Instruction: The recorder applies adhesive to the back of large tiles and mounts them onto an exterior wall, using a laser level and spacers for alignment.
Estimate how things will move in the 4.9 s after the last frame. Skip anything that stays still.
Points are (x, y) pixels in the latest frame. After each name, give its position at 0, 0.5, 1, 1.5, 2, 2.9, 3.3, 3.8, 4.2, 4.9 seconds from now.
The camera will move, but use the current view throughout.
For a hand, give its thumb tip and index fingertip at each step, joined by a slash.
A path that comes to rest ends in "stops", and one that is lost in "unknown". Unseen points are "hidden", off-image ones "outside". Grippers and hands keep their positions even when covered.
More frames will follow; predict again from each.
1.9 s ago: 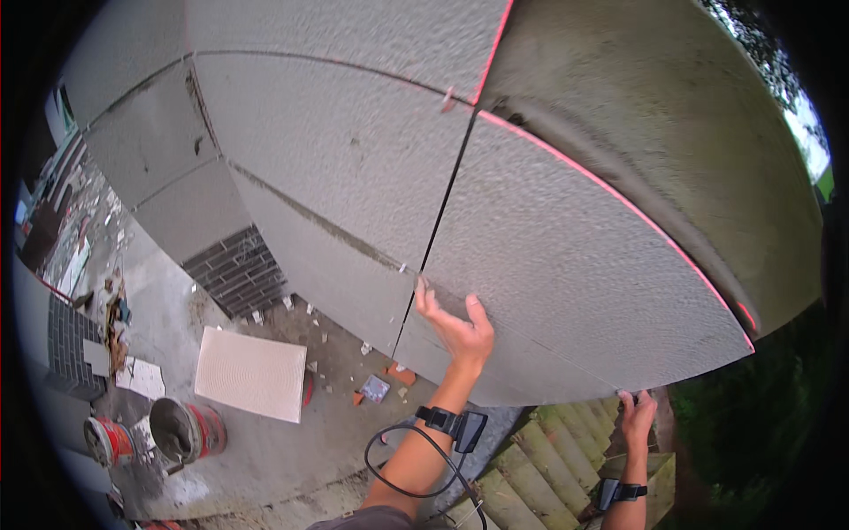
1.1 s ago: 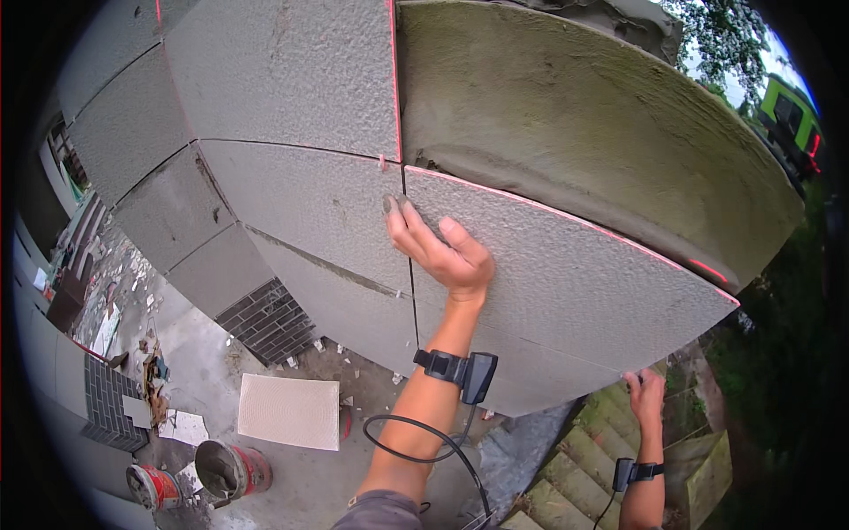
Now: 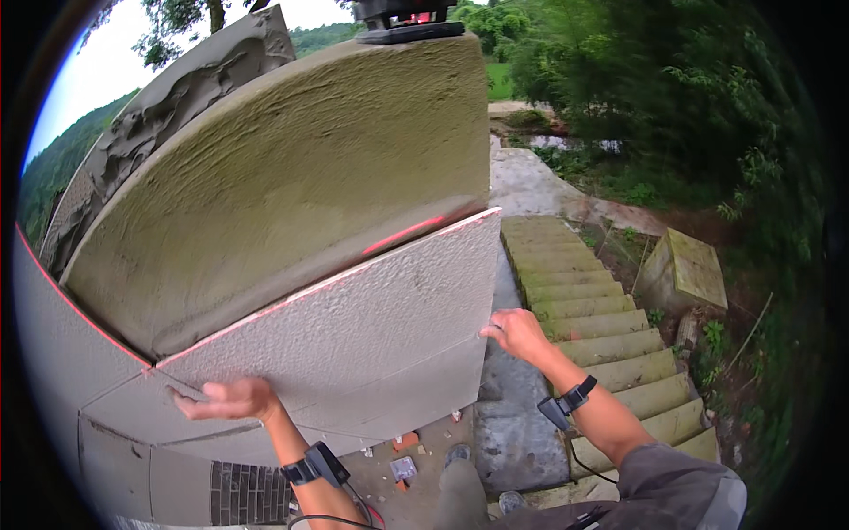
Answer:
left hand: (200, 379)/(173, 384) (228, 354)/(179, 372) (265, 374)/(215, 389) (264, 416)/(235, 422) (200, 424)/(197, 427) (236, 431)/(234, 433) (193, 376)/(206, 395) stops
right hand: (484, 332)/(496, 328) (493, 324)/(509, 320) (497, 321)/(514, 316) (498, 319)/(513, 316) (499, 319)/(514, 316) (529, 311)/(542, 329) (450, 345)/(478, 359) (314, 348)/(345, 349) (312, 351)/(346, 351) (343, 359)/(374, 361)

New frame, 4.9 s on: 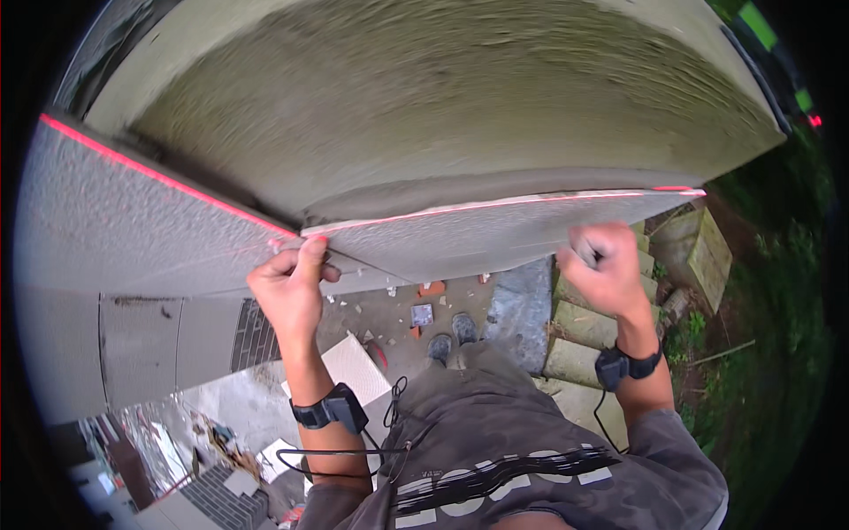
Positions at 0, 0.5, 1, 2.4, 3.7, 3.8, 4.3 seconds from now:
left hand: (315, 235)/(326, 260) (319, 236)/(327, 264) (320, 235)/(328, 262) (366, 268)/(343, 279) (388, 430)/(385, 435) (390, 437)/(387, 443) (391, 498)/(384, 505)
right hand: (565, 252)/(598, 265) (565, 254)/(601, 266) (551, 251)/(588, 263) (575, 320)/(584, 325) (530, 313)/(533, 305) (525, 312)/(528, 304) (396, 384)/(394, 374)

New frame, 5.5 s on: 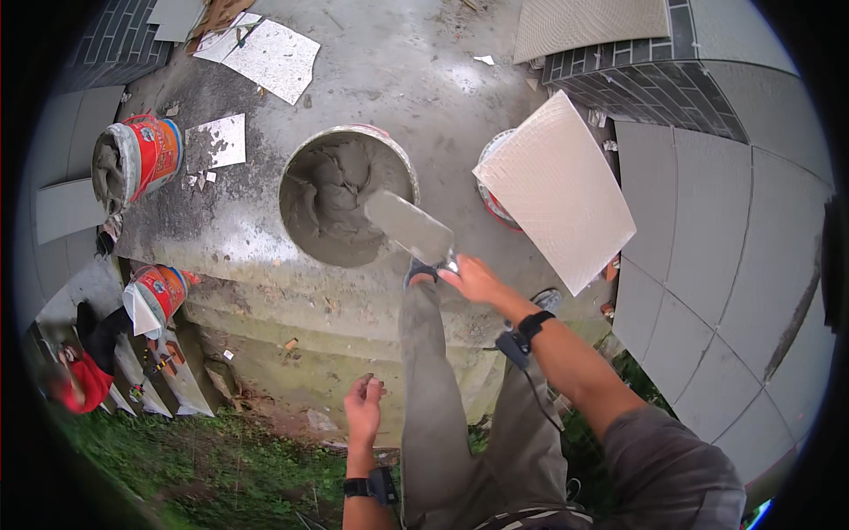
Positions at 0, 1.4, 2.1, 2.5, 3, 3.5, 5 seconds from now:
steel trowel with wooden handle: (414, 232) (701, 489) (700, 505) (707, 499) (722, 482) (746, 469) (744, 443)
left hand: (374, 382)/(374, 378) (622, 307)/(607, 316) (651, 312)/(644, 315) (642, 315)/(630, 313) (634, 329)/(624, 323) (621, 326)/(609, 324) (538, 388)/(523, 388)
right hand: (443, 275)/(459, 267) (681, 499)/(680, 501) (679, 516)/(683, 521) (691, 509)/(695, 512) (702, 497)/(709, 500) (726, 483)/(730, 489) (727, 461)/(727, 465)

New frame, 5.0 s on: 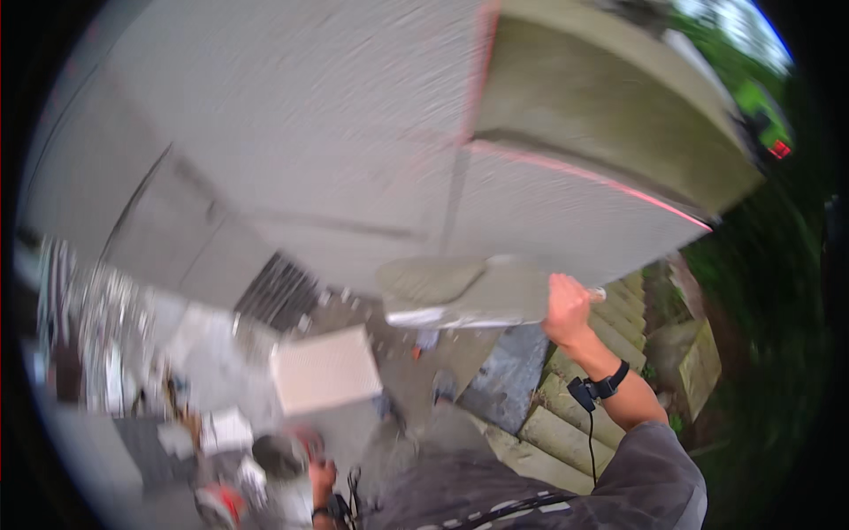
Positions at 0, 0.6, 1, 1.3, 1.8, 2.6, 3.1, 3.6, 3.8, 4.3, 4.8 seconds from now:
steel trowel with wooden handle: (478, 293) (317, 370) (364, 384) (512, 395) (672, 296) (698, 257) (683, 275) (660, 306) (658, 318) (635, 342) (339, 375)
left hand: (330, 461)/(333, 466) outside (307, 521)/(305, 518) (294, 401)/(296, 406) (347, 333)/(339, 327) (362, 303)/(352, 301) (364, 308)/(356, 306) (362, 314)/(354, 313) (361, 322)/(353, 320) (359, 375)/(352, 370) (329, 525)/(331, 527)
right hand: (544, 298)/(551, 297) (353, 397)/(366, 391) (361, 399)/(379, 395) (487, 405)/(504, 412) (648, 333)/(646, 347) (697, 320)/(703, 330) (682, 325)/(687, 333) (655, 340)/(666, 341) (654, 360)/(669, 354) (642, 376)/(656, 365) (381, 398)/(390, 391)

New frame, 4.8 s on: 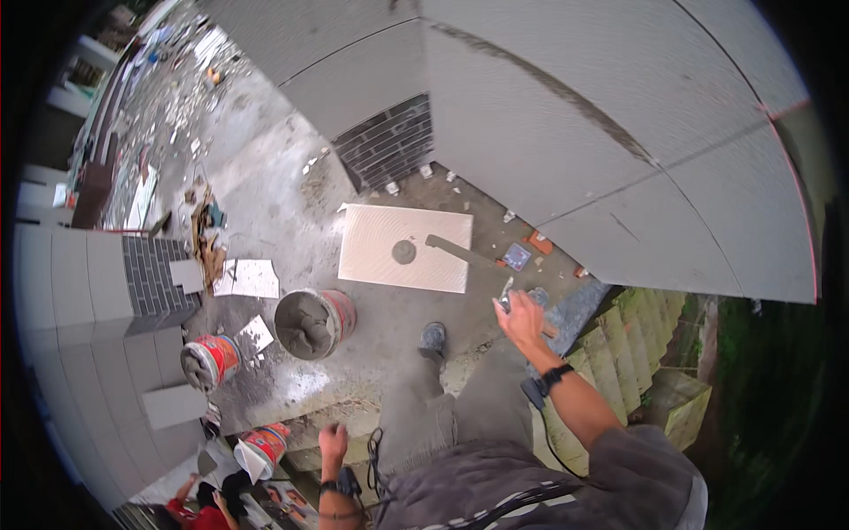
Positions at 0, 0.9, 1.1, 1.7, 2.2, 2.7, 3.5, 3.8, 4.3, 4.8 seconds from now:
steel trowel with wooden handle: (467, 257) (423, 249) stops
left hand: (343, 428)/(342, 430) (356, 367)/(356, 373) (394, 293)/(392, 301) (452, 275)/(448, 283) (448, 283)/(447, 291) (461, 265)/(459, 271) (431, 246)/(427, 246) (417, 259)/(414, 258) (420, 277)/(414, 277) (427, 279)/(421, 283)
right hand: (499, 302)/(511, 298) (525, 275)/(529, 281) (725, 286)/(721, 295) unknown

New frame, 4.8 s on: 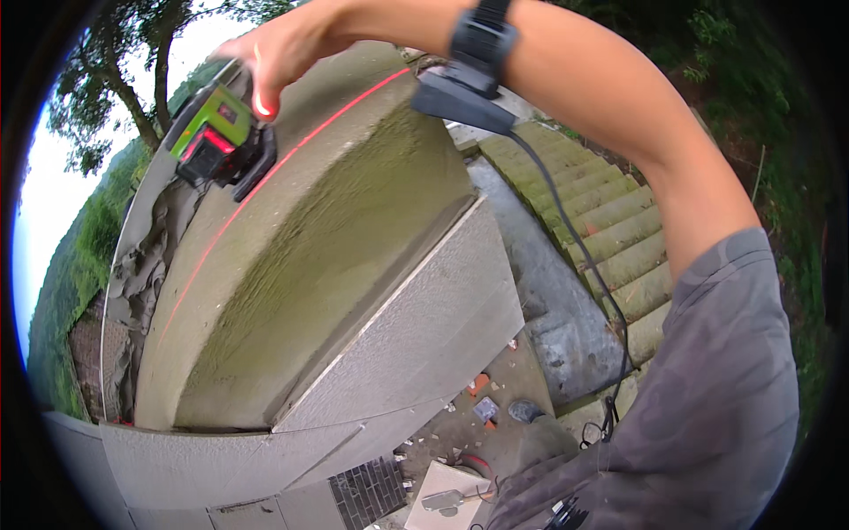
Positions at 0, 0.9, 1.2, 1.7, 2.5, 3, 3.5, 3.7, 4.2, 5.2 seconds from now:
green and black laser level: (220, 139) (220, 145) (228, 158) (222, 146) stops
left hand: (450, 528)/(455, 528) (457, 525)/(464, 525) (461, 525)/(467, 525) (459, 523)/(466, 523) (466, 523)/(472, 523) outside outside outside outside outside
right hand: (262, 135)/(230, 86) (228, 150)/(255, 88) (220, 160)/(232, 112) (235, 147)/(245, 119) (596, 309)/(599, 308) (498, 206)/(525, 211) (516, 206)/(549, 216) (589, 313)/(589, 301) (571, 416)/(582, 408) (464, 444)/(467, 437)

